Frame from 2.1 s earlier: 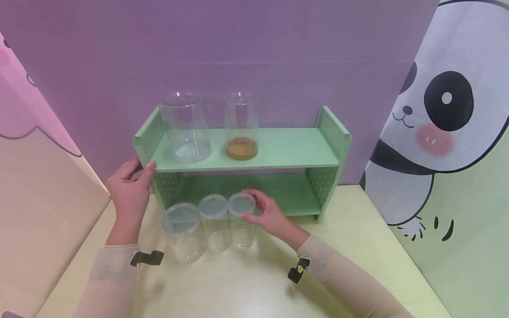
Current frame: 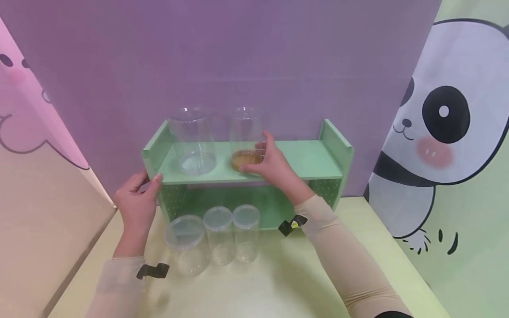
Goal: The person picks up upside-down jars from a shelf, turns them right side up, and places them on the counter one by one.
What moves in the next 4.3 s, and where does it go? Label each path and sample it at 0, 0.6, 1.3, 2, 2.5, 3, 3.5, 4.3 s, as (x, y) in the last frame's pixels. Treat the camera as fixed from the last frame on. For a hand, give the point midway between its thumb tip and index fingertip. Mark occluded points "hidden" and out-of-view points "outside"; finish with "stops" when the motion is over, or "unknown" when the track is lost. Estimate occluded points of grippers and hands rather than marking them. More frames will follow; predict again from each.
clear jar with orange lid: (247, 140) (249, 142) (258, 170) (259, 199) (256, 219) (254, 226) (254, 226) (255, 218)
left hand: (154, 171) (153, 171) (154, 169) (150, 175) (226, 194) (246, 195) (248, 197) (224, 202)
right hand: (245, 148) (245, 153) (255, 181) (255, 210) (253, 226) (251, 232) (251, 234) (270, 220)

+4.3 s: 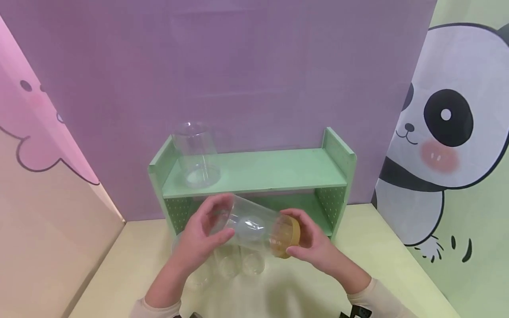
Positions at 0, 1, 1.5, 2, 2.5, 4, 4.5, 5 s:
clear jar with orange lid: (259, 227) (261, 229) (269, 245) (275, 242) (282, 240) (280, 248) stops
left hand: (228, 212) (234, 241) (259, 263) (224, 228) (156, 185) (159, 183) stops
right hand: (274, 229) (283, 210) (263, 214) (271, 215) (277, 215) (275, 230) stops

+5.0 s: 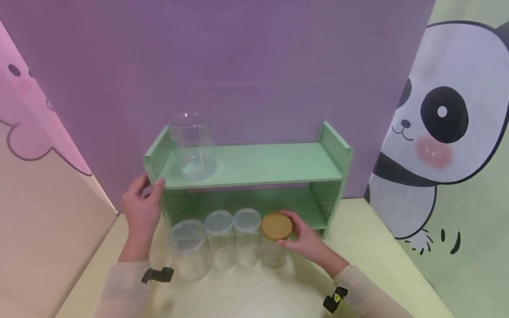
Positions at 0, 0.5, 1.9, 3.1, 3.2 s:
left hand: (155, 172) (155, 172) (151, 179) (188, 154) (189, 154)
right hand: (271, 224) (296, 205) (333, 166) stops

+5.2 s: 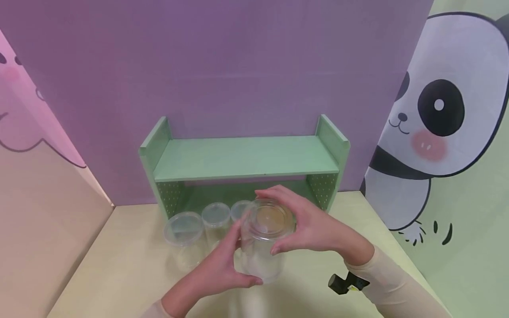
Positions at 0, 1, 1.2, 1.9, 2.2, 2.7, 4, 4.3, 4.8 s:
large clear jar with clear lid: (265, 240) (260, 232) (259, 230) (252, 230) (253, 234) (254, 236) (258, 240) (260, 239) (267, 237)
left hand: (250, 242) (228, 234) (223, 227) (232, 210) (242, 212) (245, 213) (217, 196) (166, 176) (148, 165)
right hand: (255, 220) (279, 220) (278, 223) (259, 238) (255, 241) (255, 242) (257, 239) (259, 238) (265, 235)

